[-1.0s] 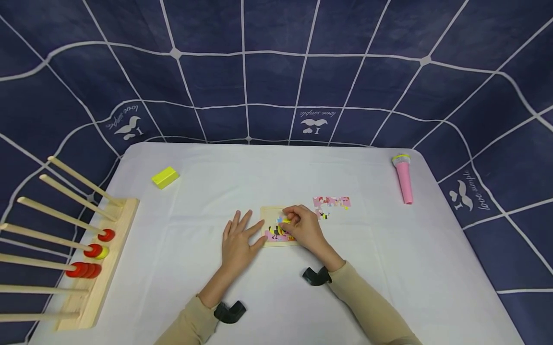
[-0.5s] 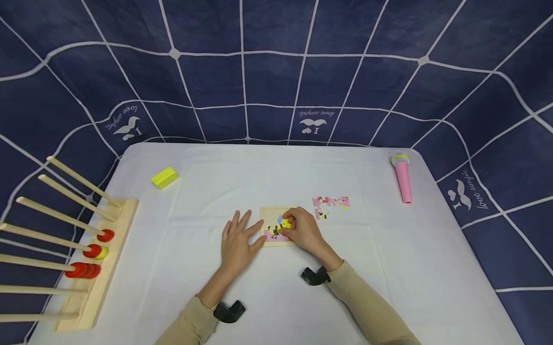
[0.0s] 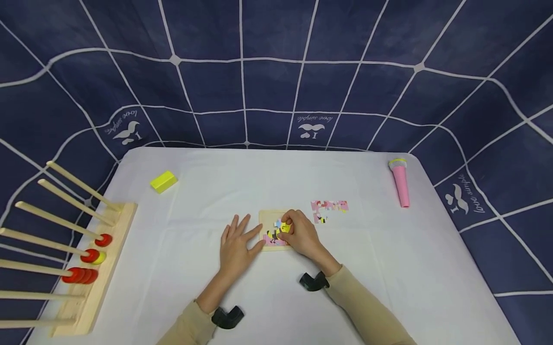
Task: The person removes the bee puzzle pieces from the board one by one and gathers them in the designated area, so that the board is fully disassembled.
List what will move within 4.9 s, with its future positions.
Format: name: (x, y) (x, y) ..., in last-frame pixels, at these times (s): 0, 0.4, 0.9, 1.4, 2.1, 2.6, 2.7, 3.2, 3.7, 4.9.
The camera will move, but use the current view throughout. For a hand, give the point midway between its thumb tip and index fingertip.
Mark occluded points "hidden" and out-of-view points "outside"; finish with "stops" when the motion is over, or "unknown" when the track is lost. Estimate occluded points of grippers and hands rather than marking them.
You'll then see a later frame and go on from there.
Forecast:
puzzle piece with blue wing and bee stripes: (279, 228) (279, 228) (278, 228) (287, 219) (335, 206) (335, 212) (334, 214) stops
right hand: (278, 231) (277, 230) (277, 228) (286, 217) (337, 205) (338, 213) (338, 213) (335, 215) stops

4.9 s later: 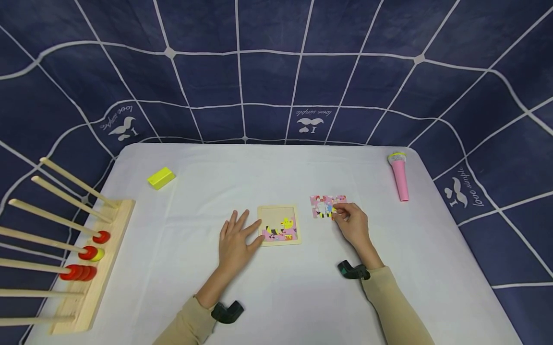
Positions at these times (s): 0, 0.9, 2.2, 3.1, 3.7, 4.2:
puzzle piece with yellow bee face: (289, 223) (289, 223) (288, 223) (290, 223) (289, 224) (295, 214)
right hand: (333, 212) (333, 212) (288, 223) (287, 226) (288, 225) (297, 213)

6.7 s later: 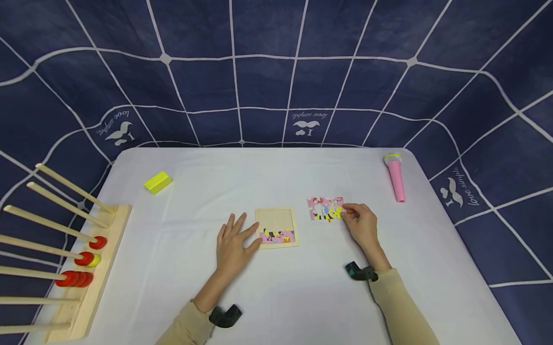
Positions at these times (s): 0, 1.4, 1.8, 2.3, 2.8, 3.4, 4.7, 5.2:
pink corner puzzle piece with bee tail: (264, 237) (264, 237) (264, 237) (265, 236) (266, 235) (265, 236) (272, 231) (313, 220)
right hand: (342, 211) (310, 211) (277, 220) (264, 235) (263, 239) (262, 241) (268, 233) (313, 221)

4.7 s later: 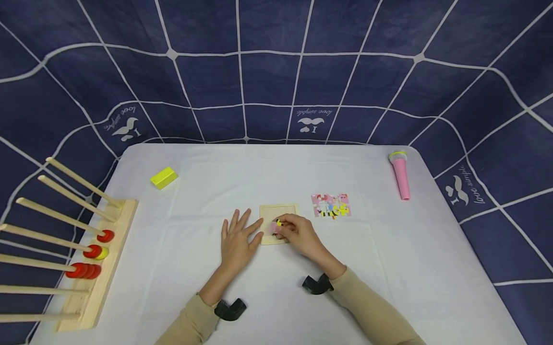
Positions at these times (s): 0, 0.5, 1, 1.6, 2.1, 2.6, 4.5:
pink corner puzzle piece with bee tail: (276, 227) (318, 217) (321, 222) stops
right hand: (273, 229) (317, 218) (322, 221) (322, 223) (321, 223) (316, 220) (280, 237)

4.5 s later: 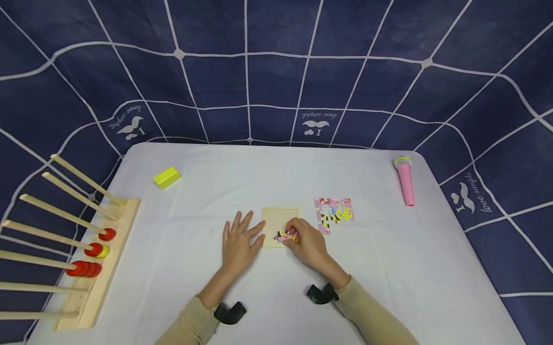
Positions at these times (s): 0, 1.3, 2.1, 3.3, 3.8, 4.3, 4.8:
pink edge puzzle piece with bee legs: (283, 238) (321, 221) (340, 226) stops
right hand: (282, 240) (322, 218) (344, 225) (342, 225) (343, 222) (325, 220) (293, 232)

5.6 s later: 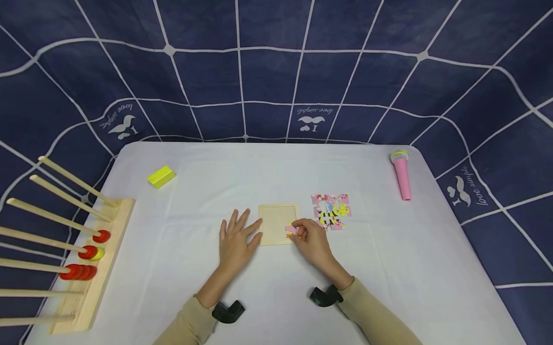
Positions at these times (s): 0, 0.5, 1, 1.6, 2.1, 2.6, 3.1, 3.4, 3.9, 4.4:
pink corner puzzle piece with orange mark: (291, 231) (292, 230) (292, 230) (291, 230) (338, 213) (354, 218) (351, 222) (350, 222) (349, 223) hidden
right hand: (289, 234) (290, 233) (290, 234) (290, 232) (335, 214) (356, 218) (353, 221) stops

